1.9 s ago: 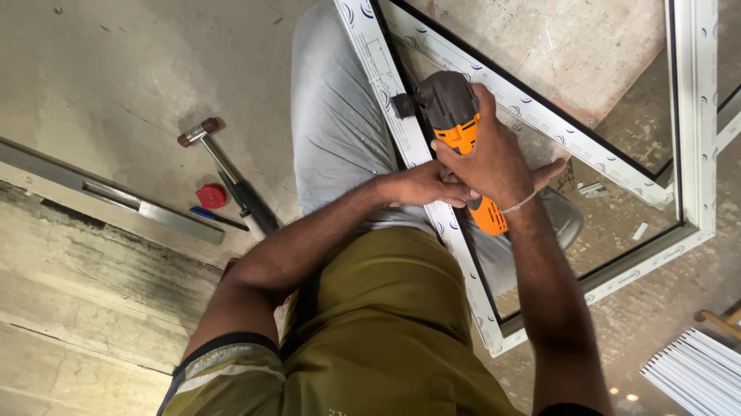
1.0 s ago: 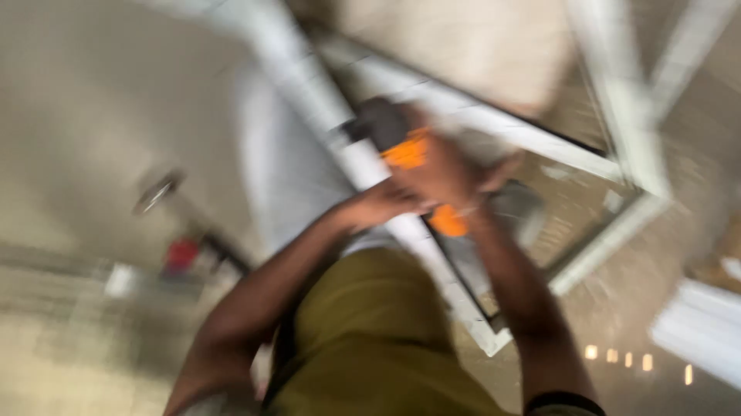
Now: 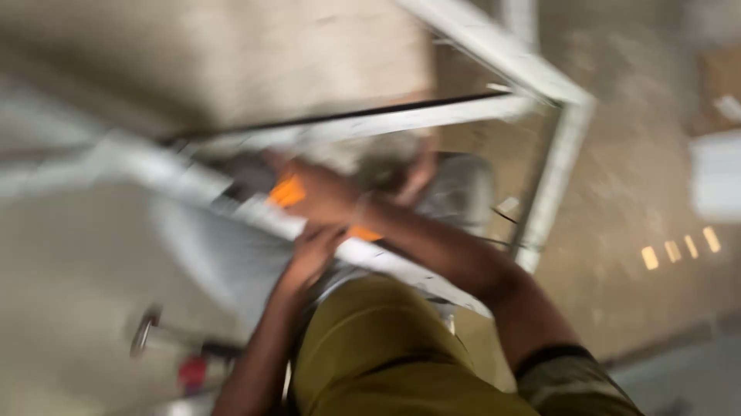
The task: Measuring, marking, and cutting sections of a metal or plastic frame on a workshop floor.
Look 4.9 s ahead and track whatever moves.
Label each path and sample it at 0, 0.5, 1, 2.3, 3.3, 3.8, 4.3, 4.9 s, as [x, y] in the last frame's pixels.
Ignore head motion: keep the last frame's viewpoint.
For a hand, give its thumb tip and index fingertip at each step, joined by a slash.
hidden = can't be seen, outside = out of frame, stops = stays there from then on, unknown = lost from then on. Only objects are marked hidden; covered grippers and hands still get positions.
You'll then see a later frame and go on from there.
orange and black oscillating multi-tool: [292, 194] [305, 192] [307, 191] [305, 190] [274, 174] [273, 172] stops
white window frame with black seal: [272, 220] [285, 212] [288, 210] [288, 208] [275, 209] stops
left hand: [333, 228]/[337, 224] [351, 216]/[360, 208] [354, 218]/[363, 210] [355, 218]/[359, 206] [335, 208]/[339, 189] [335, 207]/[345, 191] stops
right hand: [286, 227]/[261, 167] [289, 205]/[281, 145] [292, 206]/[287, 145] [289, 204]/[284, 143] [257, 188]/[247, 127] stops

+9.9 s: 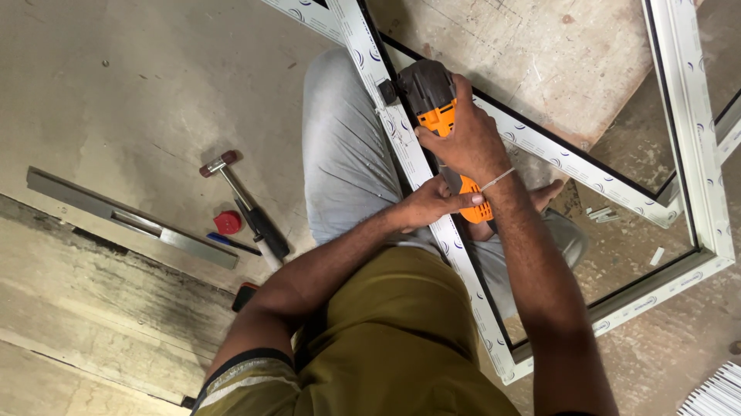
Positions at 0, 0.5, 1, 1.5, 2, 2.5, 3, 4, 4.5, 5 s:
orange and black oscillating multi-tool: [442, 128] [444, 130] [444, 133] [454, 153] [457, 161] [449, 143] [446, 129] [454, 151] [487, 146] [572, 261]
white window frame with black seal: [411, 156] [412, 155] [411, 156] [412, 159] [411, 161] [411, 159] [412, 161] [410, 156] [410, 156] [424, 164]
left hand: [478, 200]/[480, 183] [477, 200]/[479, 184] [476, 199]/[480, 187] [476, 202]/[480, 193] [474, 215]/[477, 199] [474, 200]/[474, 175] [478, 204]/[478, 178] [473, 200]/[480, 191] [452, 232]/[463, 184] [404, 132]/[428, 73]
right hand: [421, 133]/[455, 74] [422, 135]/[455, 76] [422, 139]/[456, 82] [433, 156]/[467, 100] [436, 168]/[471, 112] [426, 146]/[458, 93] [419, 130]/[452, 75] [431, 151]/[467, 99] [455, 152]/[504, 96] [562, 248]/[605, 218]

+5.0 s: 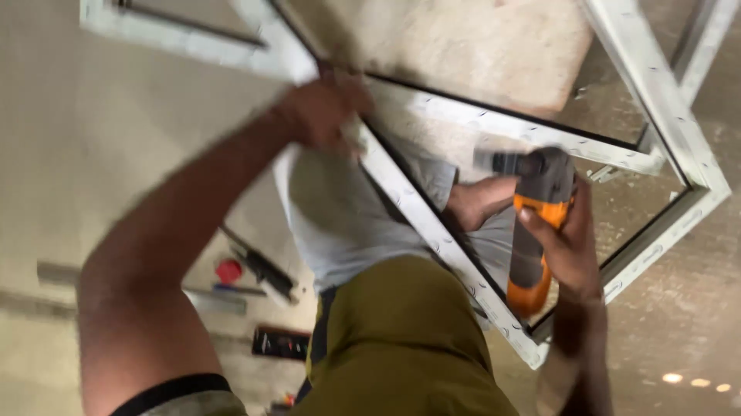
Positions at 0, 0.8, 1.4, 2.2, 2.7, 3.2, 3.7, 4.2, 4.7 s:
orange and black oscillating multi-tool: [540, 220] [613, 330] [555, 285] [550, 273] [547, 269] [544, 277] stops
white window frame with black seal: [384, 168] [512, 215] [490, 218] [485, 215] [486, 213] [486, 218] [482, 220] stops
left hand: [356, 144]/[363, 87] [480, 229]/[451, 188] [459, 242]/[437, 200] [458, 236]/[437, 195] [458, 235]/[439, 194] [460, 240]/[443, 196] [460, 243]/[446, 193] [458, 246]/[443, 196] [456, 247]/[435, 202]
right hand: [524, 209]/[558, 171] [602, 325]/[634, 298] [536, 278]/[585, 254] [527, 264]/[583, 238] [524, 264]/[576, 236] [521, 269]/[578, 242] [522, 274]/[576, 249] stops

